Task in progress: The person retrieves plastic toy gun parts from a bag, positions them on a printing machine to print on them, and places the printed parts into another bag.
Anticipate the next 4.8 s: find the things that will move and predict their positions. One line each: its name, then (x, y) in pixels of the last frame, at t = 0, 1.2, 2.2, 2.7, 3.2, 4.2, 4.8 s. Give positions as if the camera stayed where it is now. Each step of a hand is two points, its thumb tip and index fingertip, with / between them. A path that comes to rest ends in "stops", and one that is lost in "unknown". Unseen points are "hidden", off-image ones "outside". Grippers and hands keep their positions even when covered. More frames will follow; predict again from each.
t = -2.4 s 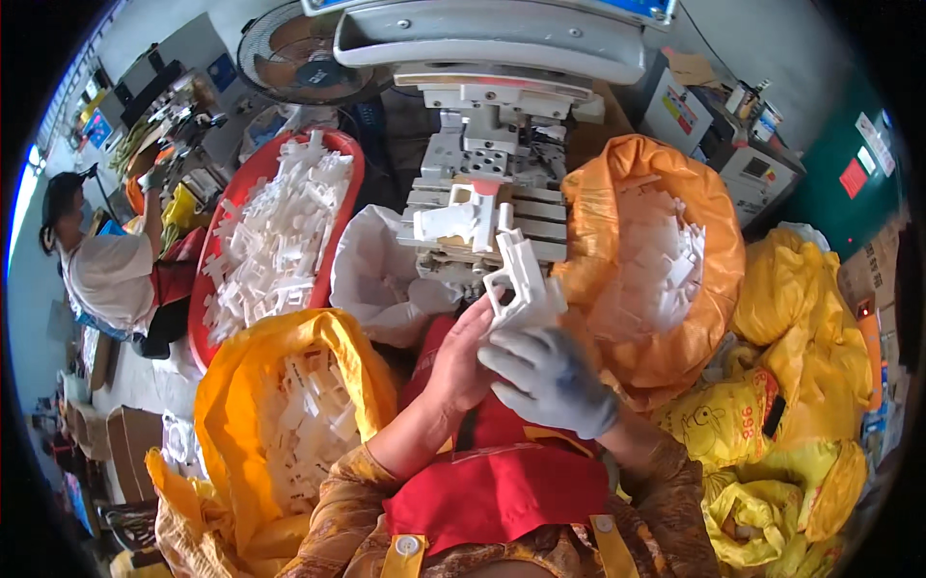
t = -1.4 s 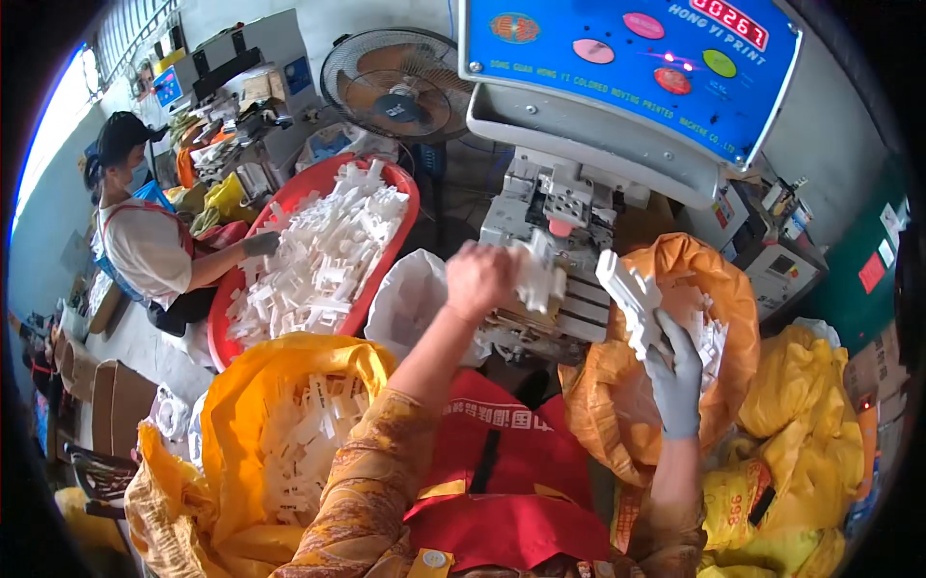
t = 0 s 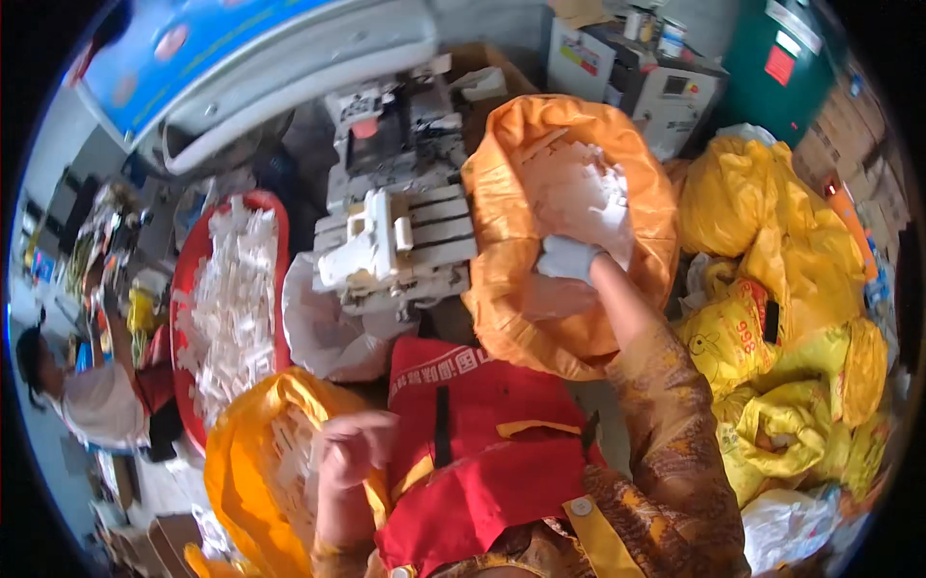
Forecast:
white plastic toy gun part: (365, 243) (365, 243) (383, 234) (264, 372) hidden hidden hidden
white plastic toy gun part: hidden (505, 314) (449, 224) (357, 238) (366, 244) (362, 252) (362, 252)
white plastic toy gun part: hidden hidden hidden hidden hidden (521, 324) (434, 341)
left hand: (340, 454)/(386, 423) (458, 372)/(370, 273) (357, 239)/(354, 241) (235, 386)/(241, 393) (242, 476)/(250, 488) (428, 366)/(407, 307) (396, 342)/(415, 336)
right hand: (552, 267)/(561, 268) (492, 298)/(451, 271) (504, 261)/(497, 214) (407, 246)/(382, 224) (413, 264)/(389, 237) (532, 251)/(498, 235) (486, 365)/(462, 321)

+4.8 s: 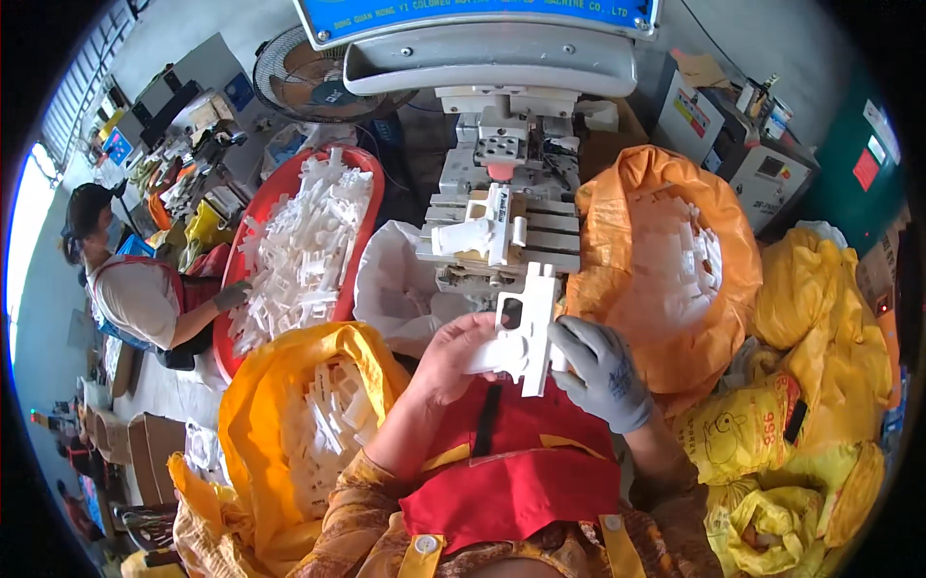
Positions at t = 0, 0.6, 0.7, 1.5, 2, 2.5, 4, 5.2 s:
white plastic toy gun part: (482, 230) (403, 203) (345, 251) hidden hidden hidden hidden hidden
white plastic toy gun part: (522, 335) (503, 209) (481, 219) (479, 234) (479, 234) (479, 234) hidden hidden
left hand: (485, 326)/(503, 326) (370, 202)/(365, 216) (318, 257)/(321, 270) (349, 341)/(351, 339) (377, 356)/(377, 357) (391, 352)/(390, 354) (303, 263)/(315, 262) (467, 382)/(470, 372)
right hand: (559, 372)/(556, 325) (546, 230)/(535, 197) (520, 244)/(501, 219) (671, 312)/(664, 299) (638, 249)/(634, 230) (669, 287)/(661, 268) (660, 282)/(671, 250) (521, 398)/(517, 358)

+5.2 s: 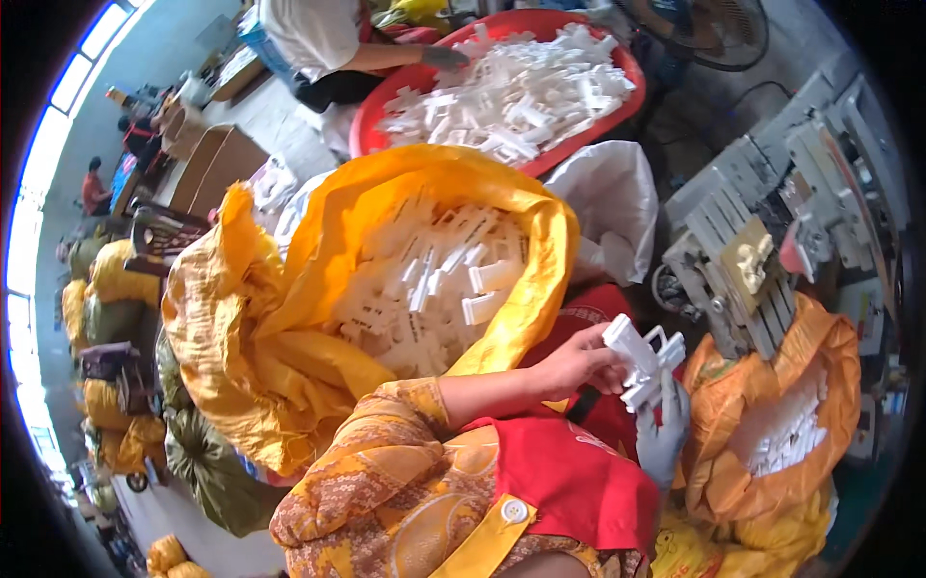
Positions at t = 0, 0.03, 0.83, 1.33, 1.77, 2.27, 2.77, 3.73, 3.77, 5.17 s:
white plastic toy gun part: (644, 361) (641, 360) (710, 305) (751, 256) (743, 257) (743, 257) (743, 257) (743, 257) (743, 257) hidden
white plastic toy gun part: hidden hidden hidden hidden hidden (785, 423) (701, 466) (768, 491) (770, 487) (740, 255)
left hand: (621, 356)/(627, 348) (617, 354)/(624, 346) (661, 279)/(670, 265) (727, 254)/(735, 236) (688, 473)/(694, 458) (774, 401)/(769, 414) (704, 438)/(714, 439) (709, 348)/(721, 342) (707, 329)/(718, 323) (627, 312)/(640, 307)
right hand: (640, 406)/(667, 373) (641, 404)/(667, 371) (712, 354)/(736, 325) (747, 323)/(763, 298) (750, 441)/(762, 427) (735, 431)/(747, 414) (710, 480)/(716, 451) (734, 500)/(745, 485) (736, 500)/(747, 483) (724, 423)/(747, 410)

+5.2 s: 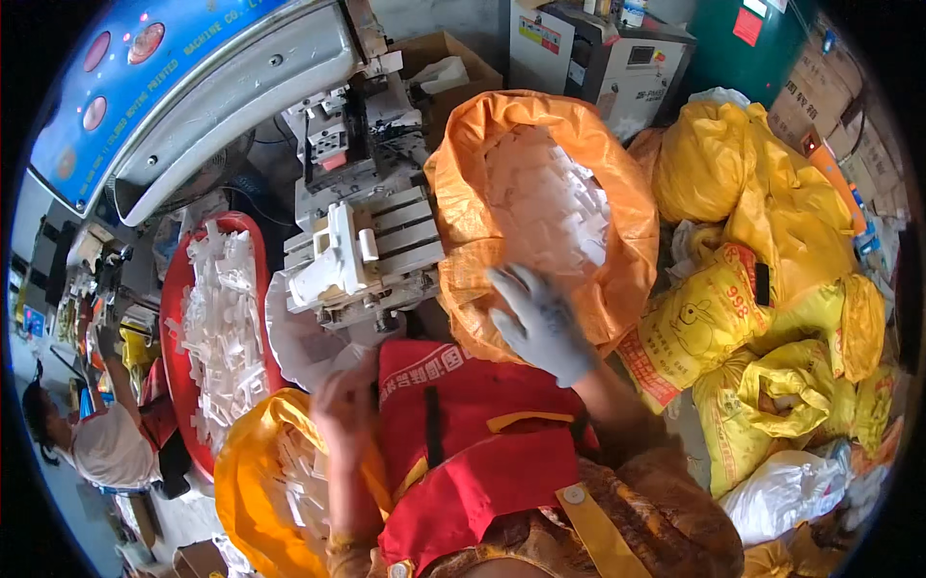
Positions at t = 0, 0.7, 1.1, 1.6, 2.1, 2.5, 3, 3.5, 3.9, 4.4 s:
white plastic toy gun part: (331, 262) (331, 262) (331, 262) (331, 262) (334, 251) (262, 438) hidden hidden hidden hidden
white plastic toy gun part: hidden (538, 193) (491, 272) (463, 327) (467, 210) (332, 261) stops
white plastic toy gun part: hidden hidden hidden hidden hidden hidden hidden (521, 243) (469, 341) (444, 392)
left hand: (357, 389)/(356, 377) (503, 335)/(496, 315) (491, 292)/(504, 276) (408, 324)/(425, 317) (299, 243)/(299, 259) (234, 454)/(243, 461) (302, 404)/(299, 396) (508, 319)/(495, 254) (448, 308)/(455, 303) (429, 346)/(446, 344)
right hand: (494, 319)/(491, 286) (565, 202)/(559, 176) (546, 324)/(532, 291) (522, 340)/(500, 297) (526, 237)/(512, 209) (374, 254)/(354, 237) (516, 226)/(513, 201) (537, 275)/(535, 235) (522, 333)/(492, 308) (486, 400)/(461, 365)

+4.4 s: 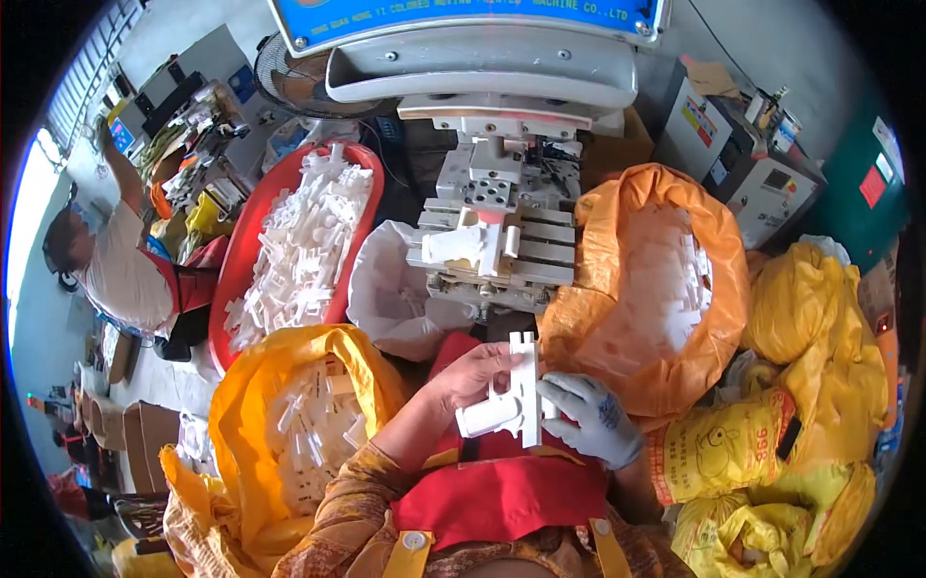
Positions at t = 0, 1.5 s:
white plastic toy gun part: (511, 399) (474, 235)
left hand: (518, 353)/(532, 359) (256, 402)/(259, 414)
right hand: (544, 423)/(541, 383) (510, 254)/(499, 221)

